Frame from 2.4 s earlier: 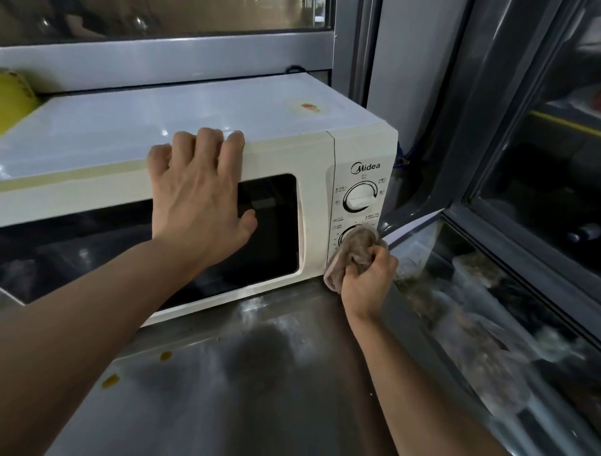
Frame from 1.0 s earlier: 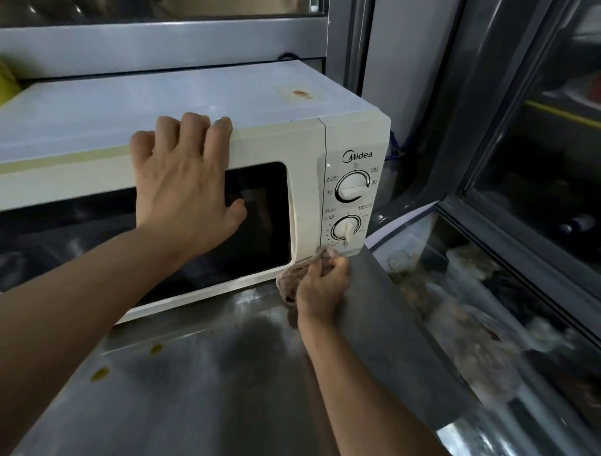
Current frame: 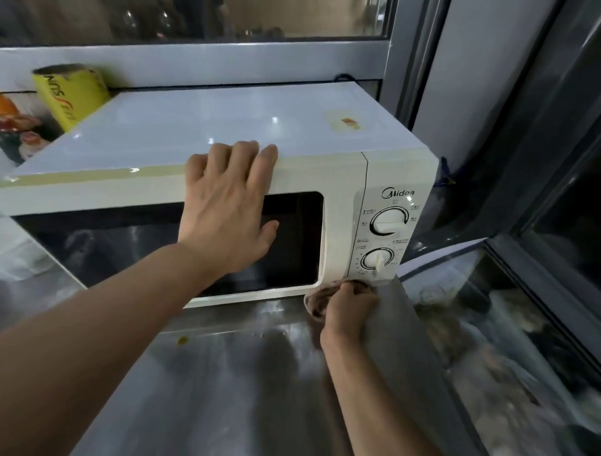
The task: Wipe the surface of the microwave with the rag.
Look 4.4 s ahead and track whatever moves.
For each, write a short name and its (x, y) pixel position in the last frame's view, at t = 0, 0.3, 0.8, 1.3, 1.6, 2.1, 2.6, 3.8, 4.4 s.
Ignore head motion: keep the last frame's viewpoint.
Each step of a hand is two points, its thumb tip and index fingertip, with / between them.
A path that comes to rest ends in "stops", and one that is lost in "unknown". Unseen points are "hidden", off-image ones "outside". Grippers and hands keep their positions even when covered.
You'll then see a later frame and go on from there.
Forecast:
brown cloth rag: (325, 296) (322, 288) (330, 193) (320, 250) (297, 207) (177, 226) (254, 231) (290, 255) (227, 285)
left hand: (271, 224)/(262, 150) (272, 227)/(270, 144) (141, 239)/(144, 144) (101, 253)/(116, 175) (93, 246)/(116, 173) (86, 251)/(117, 172) (90, 253)/(111, 164) (64, 254)/(73, 178) (65, 252)/(66, 175)
right hand: (346, 287)/(351, 279) (323, 297)/(340, 276) (308, 194)/(351, 169) (310, 260)/(342, 240) (278, 231)/(310, 203) (168, 241)/(169, 221) (233, 266)/(244, 233) (267, 280)/(300, 245) (191, 288)/(232, 275)

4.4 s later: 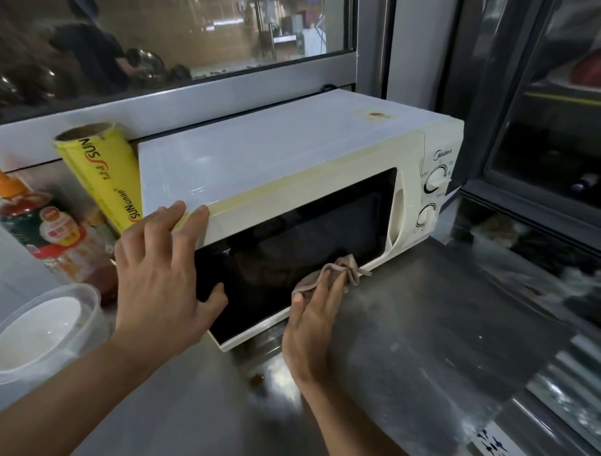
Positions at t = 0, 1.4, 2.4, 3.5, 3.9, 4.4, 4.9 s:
brown cloth rag: (329, 275) (343, 229) (243, 251) (241, 290) (301, 284) (236, 328) (363, 268)
left hand: (223, 280)/(196, 212) (184, 291)/(177, 209) (142, 305)/(160, 210) (158, 305)/(163, 214) (167, 308)/(164, 216) (165, 305)/(165, 218) (187, 306)/(170, 218)
right hand: (298, 291)/(327, 267) (324, 250)/(336, 220) (221, 278)/(216, 246) (245, 316)/(226, 295) (299, 303)/(298, 280) (230, 347)/(221, 330) (360, 266)/(362, 254)

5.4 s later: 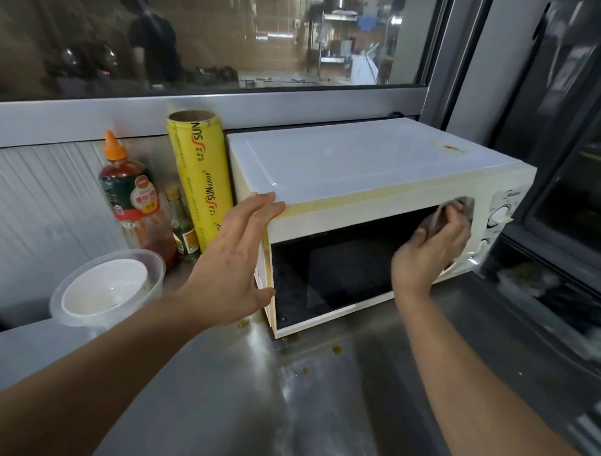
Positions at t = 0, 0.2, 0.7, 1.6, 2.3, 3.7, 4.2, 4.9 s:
brown cloth rag: (447, 216) (350, 240) (369, 282) (453, 291) (352, 341) (237, 408) (206, 350) (187, 324)
left hand: (273, 292)/(279, 206) (266, 291)/(279, 206) (274, 287)/(282, 207) (388, 364)/(394, 307) (307, 409)/(307, 360) outside/(77, 414) outside/(32, 334) (54, 303)/(94, 266)
right hand: (417, 237)/(443, 209) (326, 273)/(338, 235) (368, 302)/(365, 278) (454, 299)/(450, 283) (341, 351)/(325, 321) (246, 407)/(234, 385) (207, 346)/(209, 337) (188, 322)/(189, 319)

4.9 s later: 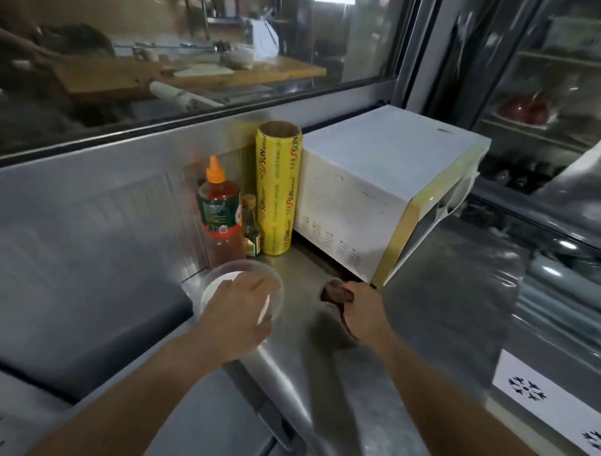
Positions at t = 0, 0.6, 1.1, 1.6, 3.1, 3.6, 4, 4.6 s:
brown cloth rag: (338, 299) (334, 276) (352, 283) (389, 190) (321, 183) (331, 219) (339, 251) (313, 233)
left hand: (274, 314)/(284, 277) (299, 278)/(310, 252) (297, 253)/(312, 221) (307, 183)/(329, 152) (297, 175)/(327, 143) (297, 174)/(325, 149) stops
right hand: (340, 297)/(335, 296) (335, 295)/(333, 269) (358, 297)/(353, 271) (403, 216)/(392, 186) (318, 207)/(306, 180) (339, 242)/(327, 220) (351, 269)/(335, 251) (314, 251)/(304, 234)

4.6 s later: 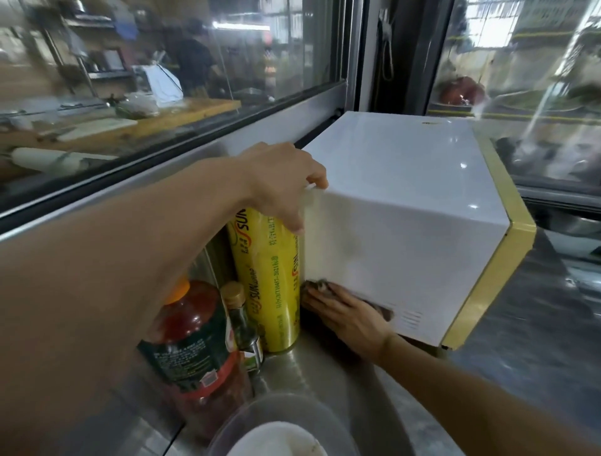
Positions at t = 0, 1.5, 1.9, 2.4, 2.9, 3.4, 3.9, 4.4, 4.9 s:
brown cloth rag: (325, 295) (525, 345) (498, 312) (433, 313) (526, 338) (552, 231) (488, 242) (385, 223) (345, 200)
left hand: (305, 230)/(328, 182) (333, 226)/(349, 167) (488, 257)/(434, 244) (396, 271)/(395, 235) (500, 371)/(488, 313) (375, 240)/(387, 185) (303, 244)/(328, 182) (301, 233)/(334, 163) (288, 229)/(324, 165)
right hand: (336, 321)/(313, 301) (530, 332)/(519, 315) (486, 308)/(522, 253) (458, 350)/(445, 320) (562, 299)/(514, 287) (533, 239)/(556, 213) (491, 265)/(453, 243) (391, 249)/(353, 231) (335, 227)/(308, 197)

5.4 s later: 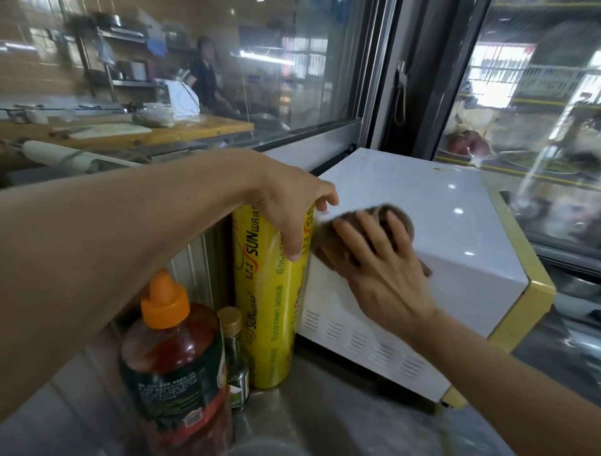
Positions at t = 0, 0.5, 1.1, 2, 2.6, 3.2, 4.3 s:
brown cloth rag: (364, 237) (361, 307) (340, 287) (324, 331) (384, 335) (488, 275) (360, 343)
left hand: (300, 259)/(339, 199) (300, 259)/(334, 211) (304, 246)/(329, 214) (331, 260)/(368, 211) (328, 262)/(368, 216) (340, 268)/(372, 222) (338, 284)/(376, 217)
right hand: (356, 262)/(329, 229) (365, 335)/(341, 305) (331, 316)/(310, 286) (335, 376)/(321, 355) (386, 360)/(361, 330) (480, 296)/(446, 261) (367, 368)/(342, 344)

